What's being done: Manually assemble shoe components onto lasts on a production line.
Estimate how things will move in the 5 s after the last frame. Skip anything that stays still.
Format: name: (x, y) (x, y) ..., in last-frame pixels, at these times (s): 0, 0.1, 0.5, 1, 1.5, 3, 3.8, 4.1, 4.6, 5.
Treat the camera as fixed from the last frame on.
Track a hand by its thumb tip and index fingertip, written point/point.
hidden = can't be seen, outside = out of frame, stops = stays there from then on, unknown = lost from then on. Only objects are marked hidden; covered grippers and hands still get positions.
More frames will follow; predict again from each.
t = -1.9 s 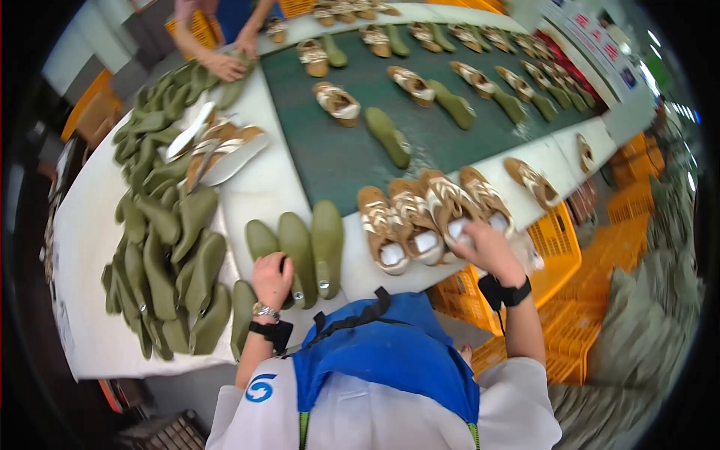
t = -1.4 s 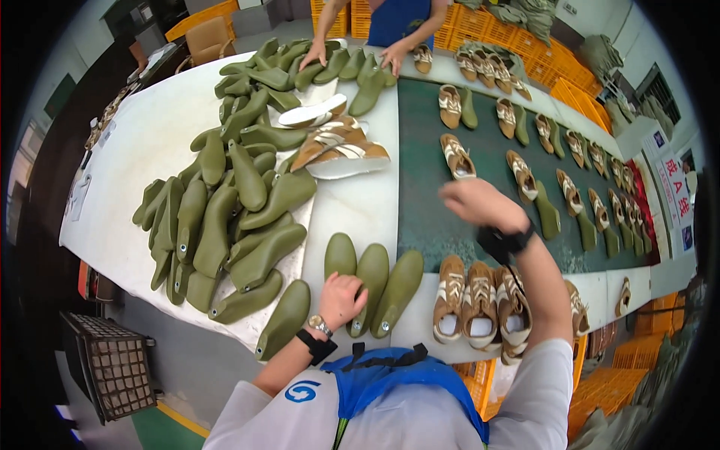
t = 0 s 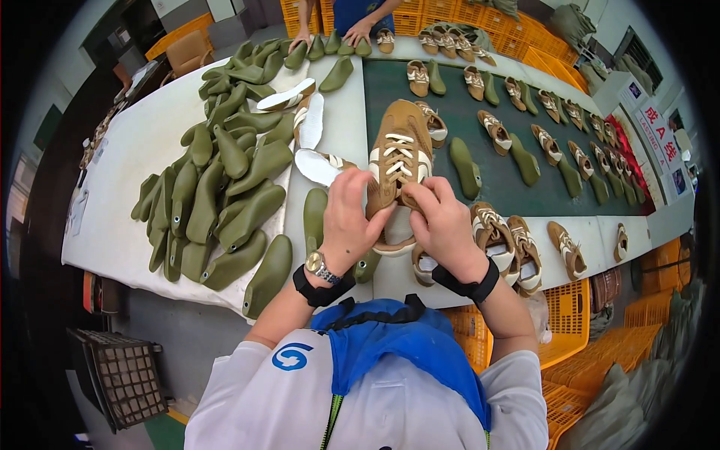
brown sneaker upper with white stripes: (399, 169) (396, 175) (388, 185) (399, 183) (396, 178) (381, 230) (366, 252) stops
left hand: (381, 199)/(368, 171) (378, 201)/(373, 181) (364, 203)/(359, 186) (379, 198)/(394, 188) (375, 198)/(372, 172) (373, 240)/(377, 228) (364, 244)/(362, 240) (361, 253)/(359, 252) stops
right hand: (417, 209)/(407, 182) (415, 212)/(399, 189) (409, 219)/(393, 216) (420, 201)/(418, 171) (429, 200)/(430, 183) (389, 232)/(389, 229) (367, 247)/(369, 244) (369, 248)/(374, 247) stops

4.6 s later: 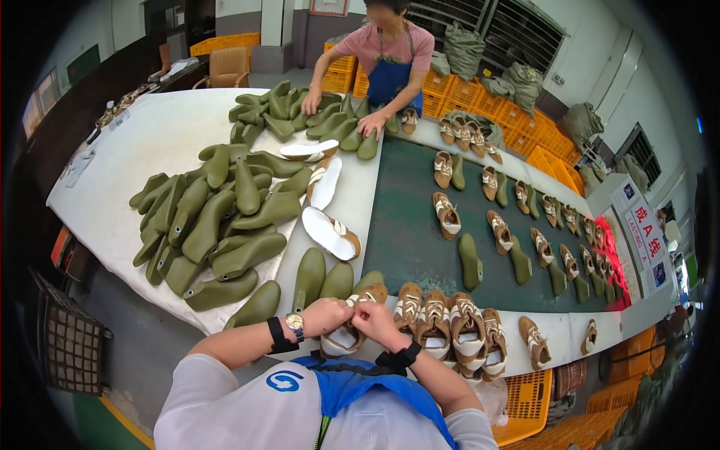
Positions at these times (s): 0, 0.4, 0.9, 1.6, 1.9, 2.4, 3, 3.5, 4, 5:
left hand: (345, 318)/(344, 315) (344, 321)/(343, 319) (347, 319)/(342, 316) (345, 321)/(342, 317) (348, 322)/(344, 318) (339, 322)/(338, 318) (339, 317)/(338, 313) (342, 312)/(341, 309) (343, 318)/(342, 314) (340, 304)/(341, 307)

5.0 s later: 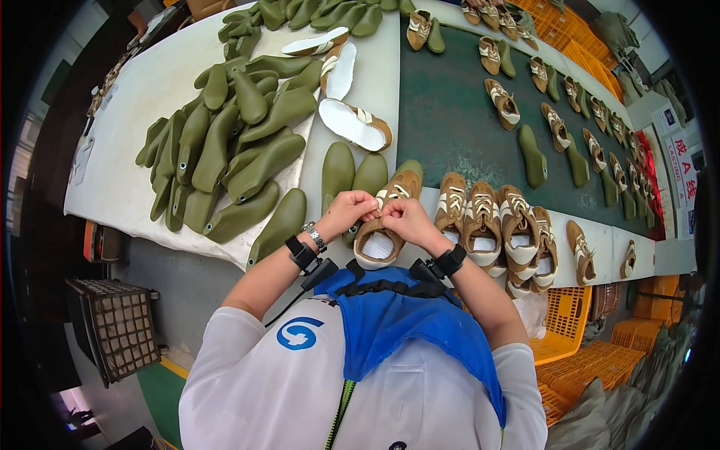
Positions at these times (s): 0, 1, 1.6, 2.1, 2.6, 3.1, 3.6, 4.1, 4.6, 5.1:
brown sneaker upper with white stripes: (386, 222) (397, 194) (398, 180) (421, 103) (428, 81) (440, 85) stops
green plastic shoe last: (409, 169) (409, 169) (409, 169) (409, 169) (409, 169) (406, 180) (456, 140) (462, 117) (472, 122) (472, 122)
left hand: (376, 205)/(377, 208) (378, 203)/(382, 174) (374, 180)/(366, 155) (410, 143)/(401, 112) (366, 215)/(363, 193) (349, 199)/(348, 193) (345, 201)/(345, 197) (346, 205)/(346, 201) (340, 195)/(334, 180) (348, 169)/(329, 151)
right hand: (383, 220)/(385, 221) (401, 210)/(404, 179) (399, 213)/(401, 205) (422, 160)/(425, 146) (437, 110)/(434, 95) (364, 238)/(370, 238) (475, 136)/(473, 138) (463, 150)/(460, 142) (399, 171)/(392, 156) (365, 157)/(362, 135)

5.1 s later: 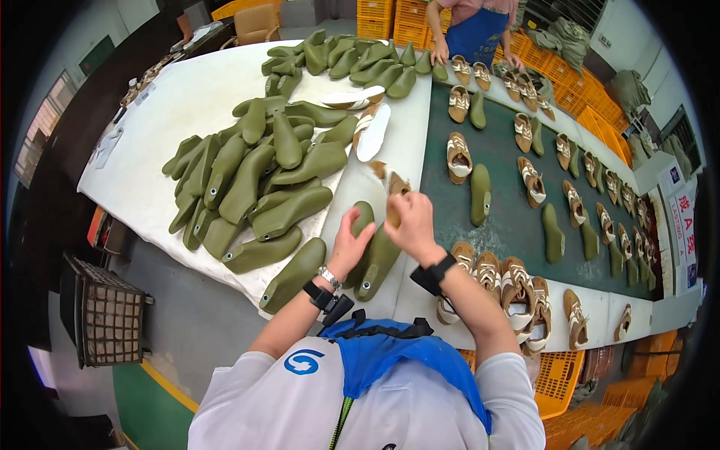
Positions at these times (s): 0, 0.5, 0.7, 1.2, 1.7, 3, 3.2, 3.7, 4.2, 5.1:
brown sneaker upper with white stripes: (394, 191) (435, 226) (446, 230) (426, 263) (411, 298) (414, 300) (414, 300) (415, 299) (416, 297) (409, 301)
left hand: (372, 228)/(357, 207) (415, 253)/(409, 215) (418, 251)/(414, 209) (421, 262)/(425, 250) (404, 270)/(405, 265) (403, 280)/(412, 270) (403, 280)/(409, 273) (407, 275)/(415, 264) (410, 277)/(414, 274) (406, 268)/(411, 250)
right hand: (390, 220)/(391, 200) (437, 257)/(457, 226) (454, 261)/(472, 239) (443, 266)/(450, 250) (417, 273)/(419, 269) (420, 274)/(419, 274) (418, 275)/(418, 275) (423, 274)/(423, 274) (424, 273)/(425, 272) (404, 279)/(404, 271)

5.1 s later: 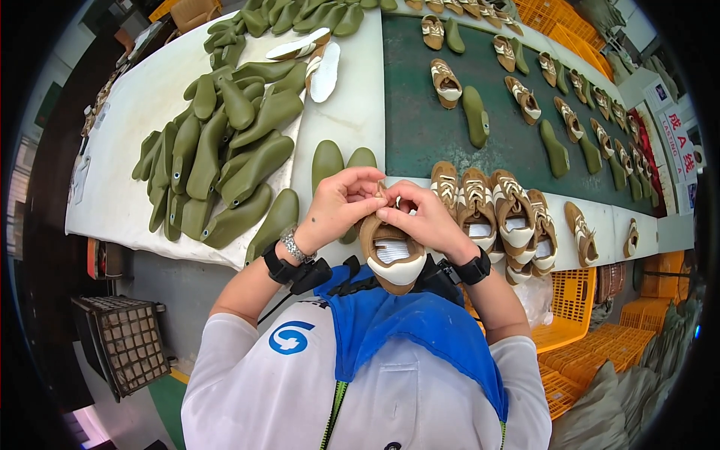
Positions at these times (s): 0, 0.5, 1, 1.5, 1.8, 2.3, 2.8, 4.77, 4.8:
brown sneaker upper with white stripes: (390, 238) (387, 240) (386, 237) (386, 189) (389, 187) (390, 180) (398, 164) (328, 156) (329, 155)
green plastic shoe last: (361, 161) (361, 161) (361, 161) (361, 161) hidden hidden hidden (409, 109) (408, 109)
left hand: (379, 201)/(381, 180) (373, 188)/(370, 156) (369, 195)/(372, 163) (351, 184)/(351, 163) (368, 178)/(362, 156) (360, 174)/(349, 157) (385, 200)/(391, 161) (309, 160)/(309, 150) (310, 159)/(311, 149)
right hand: (380, 215)/(380, 206) (378, 216)/(381, 217) (393, 222)/(387, 188) (419, 196)/(415, 187) (414, 196)/(390, 177) (410, 204)/(394, 196) (416, 171)/(411, 146) (408, 138)/(405, 136) (409, 140)/(406, 138)

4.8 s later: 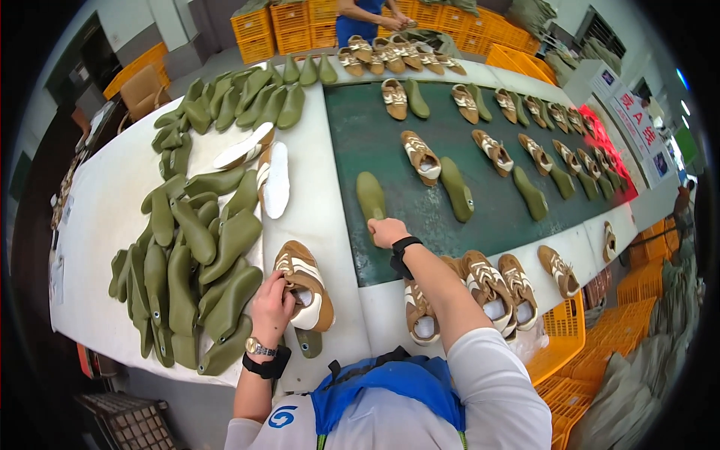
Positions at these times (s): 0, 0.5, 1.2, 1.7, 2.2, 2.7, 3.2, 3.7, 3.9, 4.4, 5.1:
brown sneaker upper with white stripes: (304, 286) (308, 282) (368, 208) (360, 168) (363, 160) stops
green plastic shoe last: (371, 200) (398, 208) stops
brown sneaker upper with white sole: (244, 147) (244, 147) (244, 147) (244, 147) (244, 147) (260, 143) (316, 134) (395, 329) (387, 329) (381, 324) (442, 315)
brown sneaker upper with white sole: (273, 180) (273, 180) (273, 180) (273, 180) (273, 180) (273, 180) (310, 214) (360, 326) (348, 333) (345, 332) (354, 335)
brown sneaker upper with white sole: hidden hidden hidden (308, 178) (319, 196) (315, 205) (329, 191) (415, 289) (411, 295) (411, 295) hidden
left hand: (286, 293)/(284, 283) (290, 283)/(291, 271) (311, 330)/(304, 311) (319, 337)/(318, 327) (288, 262)/(279, 246) (253, 151)/(236, 132) (314, 170)/(318, 165) (333, 320)/(373, 316) (321, 327)/(356, 316) (346, 334)/(350, 319) (409, 321)/(406, 303)
right hand: (377, 235)/(374, 232) (317, 291)/(312, 283) (367, 229)/(366, 217) (358, 190)/(362, 181) (321, 185)/(339, 168) (316, 197)/(315, 198) (337, 186)/(334, 180) (418, 332)/(416, 330) (419, 339)/(407, 338) (376, 339)/(378, 309) (431, 326)/(441, 312)

